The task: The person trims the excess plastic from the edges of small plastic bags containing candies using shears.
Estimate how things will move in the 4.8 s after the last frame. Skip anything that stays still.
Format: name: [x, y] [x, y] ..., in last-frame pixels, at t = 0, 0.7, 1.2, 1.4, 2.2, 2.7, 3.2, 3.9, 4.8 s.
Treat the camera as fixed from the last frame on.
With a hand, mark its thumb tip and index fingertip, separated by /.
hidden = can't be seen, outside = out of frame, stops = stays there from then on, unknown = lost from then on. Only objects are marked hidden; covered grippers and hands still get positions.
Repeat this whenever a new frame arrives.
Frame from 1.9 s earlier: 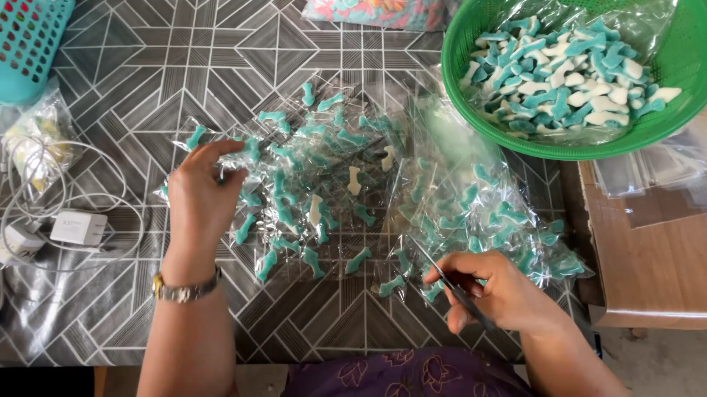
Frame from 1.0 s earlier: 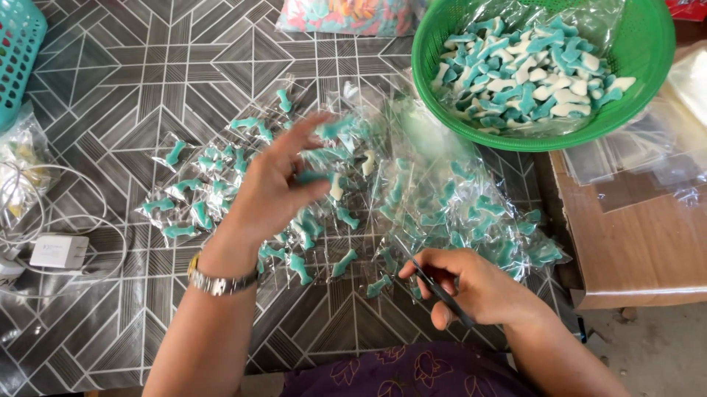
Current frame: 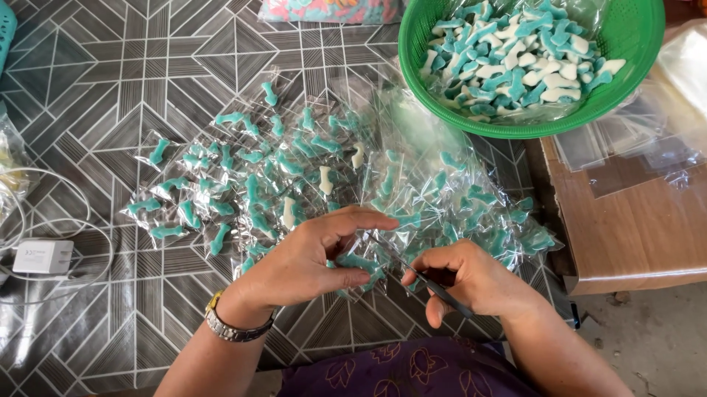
black-handled scissors: [425, 281] [417, 287] [423, 279] [428, 285] [432, 282] [428, 293] [422, 292] [406, 286] [355, 320]
clear packet with teal candy: [358, 264] [361, 284] [280, 246] [203, 205] hidden hidden hidden hidden hidden
clear packet with teal and white candy: hidden hidden hidden hidden [358, 218] [380, 232] [383, 239] [376, 243] [216, 105]
left hand: [370, 274]/[398, 229] [376, 301]/[402, 243] [297, 255]/[300, 202] [222, 214]/[198, 149] [362, 249]/[376, 193] [376, 269]/[405, 203] [376, 272]/[405, 208] [374, 276]/[395, 213] [219, 126]/[232, 80]
right hand: [413, 299]/[403, 286] [409, 327]/[397, 296] [414, 306]/[402, 284] [416, 315]/[403, 285] [425, 296]/[410, 283] [417, 327]/[405, 297] [412, 327]/[400, 295] [397, 324]/[390, 294] [366, 351]/[364, 315]

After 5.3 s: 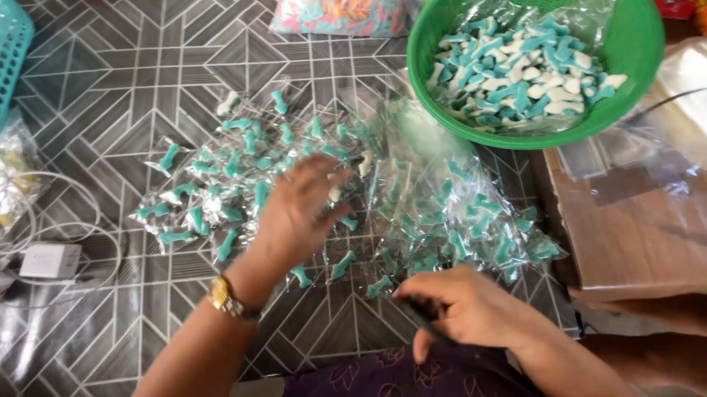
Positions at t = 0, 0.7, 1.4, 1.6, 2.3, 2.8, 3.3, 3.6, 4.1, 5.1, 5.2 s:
black-handled scissors: [418, 312] [499, 313] [215, 137] [208, 82] [312, 109] [490, 261] [518, 331] [500, 293] [503, 293] [503, 318] [484, 324]
pile of wrapped candies: [271, 176] [271, 176] [271, 176] [271, 176] [271, 176] [271, 176] [271, 176] [271, 176] [287, 194] [303, 203] [311, 214]
left hand: [350, 201]/[351, 169] [390, 305]/[398, 269] [208, 138]/[209, 124] [194, 77]/[209, 77] [306, 102]/[301, 91] [492, 270]/[490, 255] outside/[497, 368] [361, 311]/[338, 276] [338, 279]/[314, 202] [365, 207]/[322, 138] [368, 213]/[330, 149]
right hand: [405, 334]/[399, 320] [491, 323]/[492, 304] [430, 301]/[418, 275] [436, 299]/[426, 278] [417, 302]/[415, 288] [478, 306]/[510, 245] [506, 349]/[507, 324] [498, 306]/[489, 291] [484, 314]/[481, 306] [502, 343]/[492, 307] [485, 343]/[467, 300]

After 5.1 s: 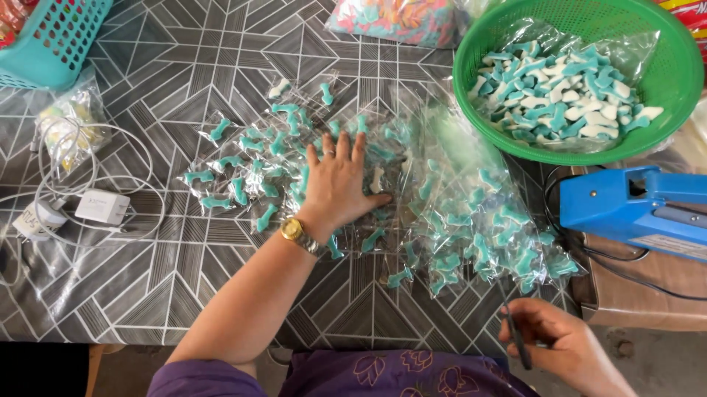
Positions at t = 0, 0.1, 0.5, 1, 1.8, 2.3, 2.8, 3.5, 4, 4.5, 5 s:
black-handled scissors: [513, 325] [494, 327] [444, 297] [474, 290] [472, 300] [480, 297] [402, 211] [398, 185] [403, 185] [400, 185] [420, 203]
clear packet with teal and white candy: [278, 88] [278, 88] [278, 88] [278, 88] [326, 139] [351, 109] stops
pile of wrapped candies: [337, 187] [342, 199] [350, 203] stops
bunch of small candy packets: [232, 168] [232, 168] [232, 168] [246, 138] [286, 98] [305, 89] stops
clear packet with teal candy: hidden hidden hidden hidden hidden hidden hidden [339, 166] [343, 174] [351, 181] [367, 202]
left hand: [393, 200]/[363, 130] [395, 206]/[369, 141] [339, 175]/[333, 137] [242, 162]/[246, 136] [317, 151]/[273, 74] [326, 116]/[329, 120] [332, 167]/[314, 127] [337, 162]/[353, 128] [351, 166]/[365, 128] [364, 174]/[378, 134] [385, 195]/[401, 150]
right hand: [509, 348]/[503, 313] [493, 346]/[480, 303] [434, 311]/[430, 270] [471, 313]/[460, 275] [470, 321]/[459, 285] [479, 320]/[464, 291] [405, 220]/[390, 209] [391, 207]/[386, 184] [391, 218]/[386, 189] [393, 218]/[387, 190] [414, 234]/[406, 208]

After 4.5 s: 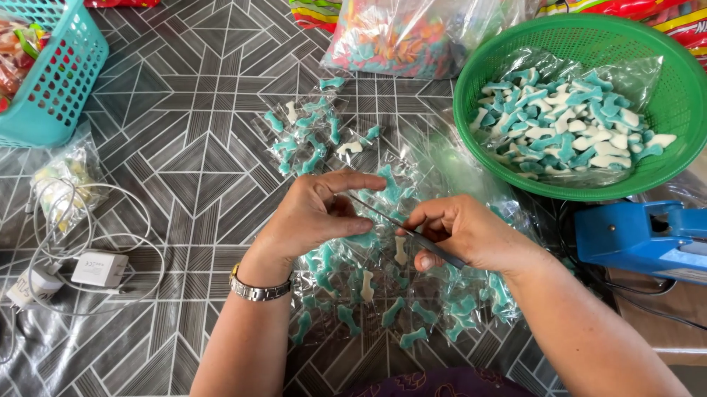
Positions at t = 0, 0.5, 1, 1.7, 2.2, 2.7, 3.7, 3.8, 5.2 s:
black-handled scissors: [411, 233] [433, 249] [445, 237] [493, 219] [463, 274] [458, 275] [453, 278] [452, 277] [497, 234]
clear packet with teal candy: [360, 236] [378, 256] [315, 173] hidden hidden hidden hidden hidden hidden
clear packet with teal candy: hidden hidden hidden [408, 210] [413, 205] [424, 222] [426, 222] [430, 228] [330, 153]
left hand: [373, 228]/[386, 185] [397, 248]/[410, 199] [340, 191]/[316, 147] [404, 231]/[414, 185] [398, 242]/[422, 173] [412, 258]/[440, 191] [414, 267]/[444, 197] [418, 270]/[450, 199] [336, 187]/[322, 124]
right hand: [406, 271]/[397, 238] [429, 285]/[418, 255] [415, 273]/[413, 227] [469, 245]/[465, 209] [454, 317]/[439, 276] [455, 313]/[445, 283] [443, 315]/[434, 284] [444, 315]/[435, 286] [506, 273]/[468, 236]

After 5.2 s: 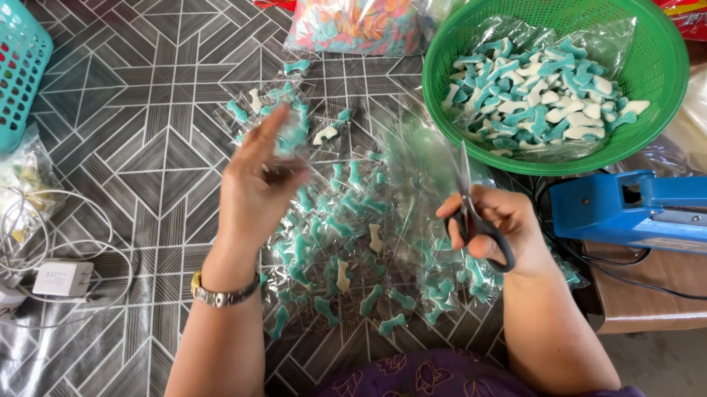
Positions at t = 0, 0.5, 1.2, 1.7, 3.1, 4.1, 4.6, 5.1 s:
black-handled scissors: [470, 212] [448, 216] [440, 223] [428, 244] [426, 252] [442, 249] [444, 212] [472, 236]
clear packet with teal candy: hidden hidden [346, 168] [366, 159] [417, 215] [299, 119] hidden hidden
clear packet with teal and white candy: hidden hidden hidden hidden hidden hidden [405, 207] [395, 183]
left hand: [304, 172]/[280, 106] [354, 216]/[328, 186] [333, 193]/[333, 183] [346, 182]/[363, 171] [389, 252]/[411, 218] [302, 176]/[289, 112] [414, 218]/[388, 222] [384, 234]/[401, 183]
right hand: [478, 251]/[442, 215] [435, 254]/[426, 220] [433, 266]/[415, 227] [420, 289]/[411, 255] [422, 300]/[410, 265] [432, 303]/[421, 265] [405, 231]/[433, 184] [465, 279]/[442, 228]

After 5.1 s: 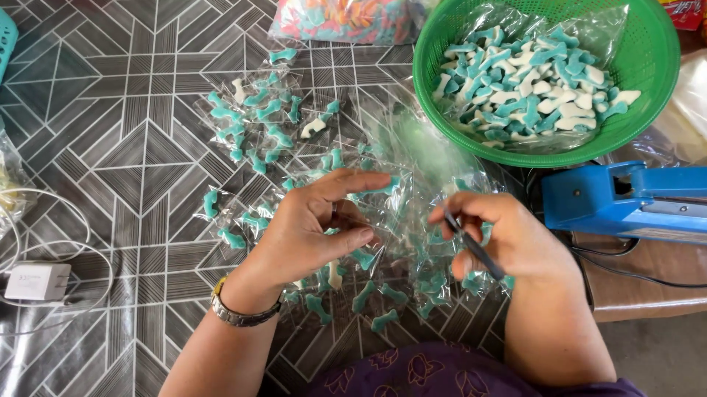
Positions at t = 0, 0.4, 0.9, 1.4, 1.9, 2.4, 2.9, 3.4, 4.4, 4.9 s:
black-handled scissors: [462, 234] [439, 256] [437, 260] [428, 257] [447, 242] [446, 241] [438, 246] [437, 249] [432, 251] [429, 251]
clear packet with teal and white candy: [381, 185] [398, 203] [408, 213] [410, 219] [286, 156] [186, 105] stops
clear packet with teal candy: hidden hidden hidden hidden hidden hidden [358, 227] [375, 243] [377, 248] [380, 252]
left hand: [372, 234]/[388, 182] [385, 249]/[413, 193] [395, 254]/[425, 201] [397, 258]/[426, 207] [275, 151]/[254, 105] [342, 215]/[354, 177] [347, 232]/[376, 162] [384, 251]/[405, 200] [389, 260]/[414, 204] [390, 265]/[417, 213]
right hand: [455, 277]/[431, 226] [445, 307]/[424, 266] [438, 307]/[424, 269] [430, 306]/[421, 273] [442, 298]/[434, 260] [432, 291]/[424, 251] [431, 261]/[417, 257] [427, 269]/[417, 263] [426, 283]/[418, 264] [424, 288]/[414, 262]

